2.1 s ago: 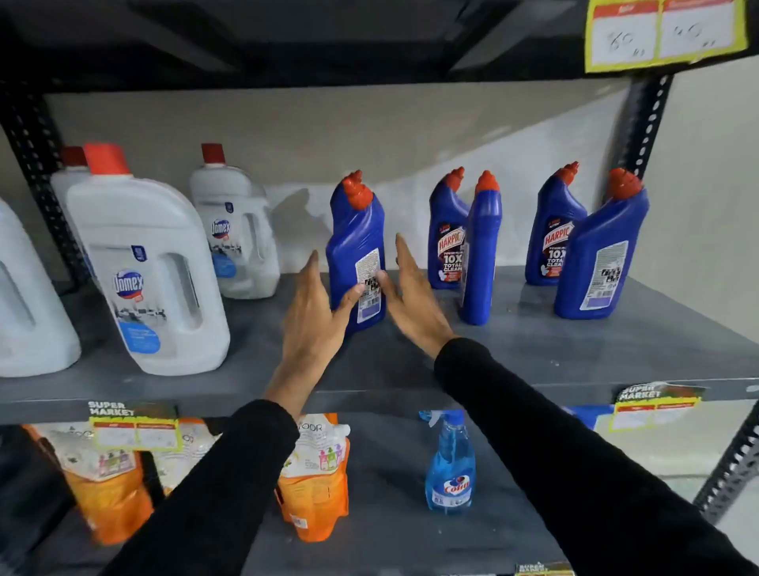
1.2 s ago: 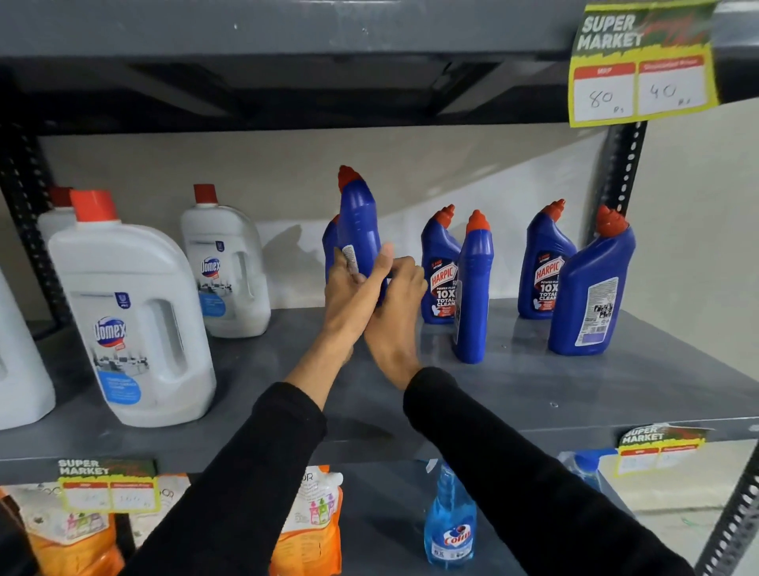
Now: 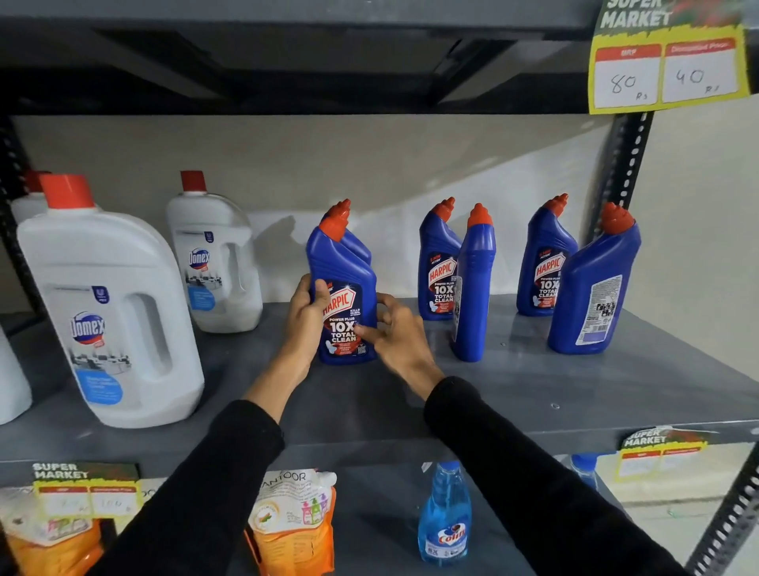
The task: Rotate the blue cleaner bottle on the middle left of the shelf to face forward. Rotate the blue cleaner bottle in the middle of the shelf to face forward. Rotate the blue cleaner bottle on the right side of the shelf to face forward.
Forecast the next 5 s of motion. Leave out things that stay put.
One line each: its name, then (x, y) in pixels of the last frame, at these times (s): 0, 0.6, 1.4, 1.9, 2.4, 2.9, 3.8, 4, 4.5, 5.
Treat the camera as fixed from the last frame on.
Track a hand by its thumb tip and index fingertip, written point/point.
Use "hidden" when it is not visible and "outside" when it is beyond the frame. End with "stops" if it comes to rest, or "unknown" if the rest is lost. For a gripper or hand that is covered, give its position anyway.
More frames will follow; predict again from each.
blue Harpic bottle with red cap: (474, 289) (474, 289) (469, 269) (460, 287) (454, 257) (466, 269) (467, 289) stops
blue Harpic bottle with red cap: (593, 289) (593, 289) (593, 289) (593, 289) (593, 289) (593, 289) (593, 289) (593, 289) (589, 277) (599, 237)
left hand: (326, 284)/(326, 277) (440, 262)/(435, 248) (447, 273)/(435, 264) (449, 292)/(422, 282) (479, 263)/(447, 249) (457, 254)/(458, 254) (526, 268)/(509, 240) (567, 285)/(552, 271) (571, 296)/(565, 298) (632, 250)/(605, 242)
right hand: (354, 330)/(368, 297) (461, 287)/(501, 244) (482, 297)/(486, 270) (478, 313)/(475, 284) (476, 306)/(471, 271) (467, 311)/(481, 274) (579, 267)/(604, 230) (615, 280)/(655, 243) (607, 301)/(615, 287) (626, 290)/(621, 256)

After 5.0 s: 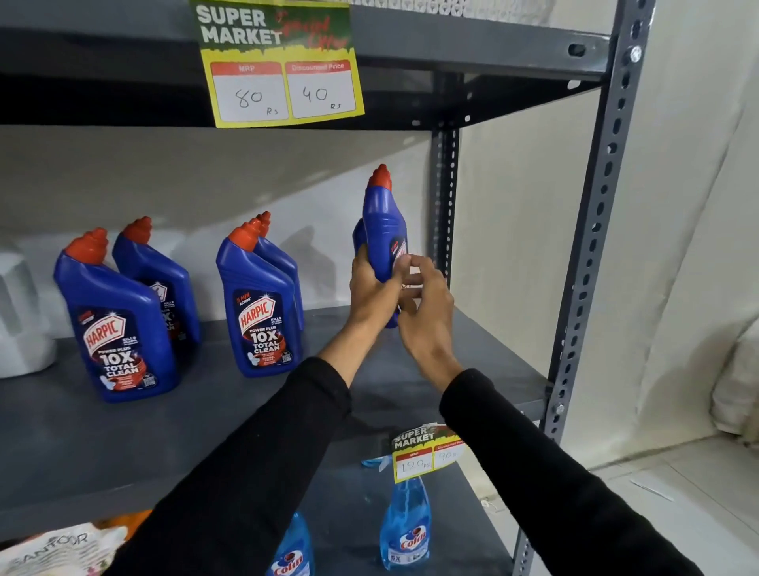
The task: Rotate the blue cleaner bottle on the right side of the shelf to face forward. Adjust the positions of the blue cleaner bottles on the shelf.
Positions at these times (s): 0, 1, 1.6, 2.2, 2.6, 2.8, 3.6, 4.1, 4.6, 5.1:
blue Harpic bottle with red cap: (384, 246) (388, 291) (396, 298) (406, 307) stops
left hand: (408, 256)/(394, 250) (387, 328)/(378, 313) (395, 348)/(378, 329) (402, 365)/(386, 344) (291, 318)/(273, 307) (234, 346)/(221, 331) (223, 363)/(237, 334) (220, 377)/(232, 344) (31, 361)/(32, 317) (78, 398)/(109, 355)
right hand: (409, 294)/(402, 263) (405, 329)/(407, 309) (414, 339)/(418, 318) (425, 353)/(430, 331) (356, 311)/(344, 269) (316, 346)/(313, 310) (297, 369)/(283, 344) (297, 380)/(286, 353) (161, 369)/(167, 309) (111, 391)/(136, 351)

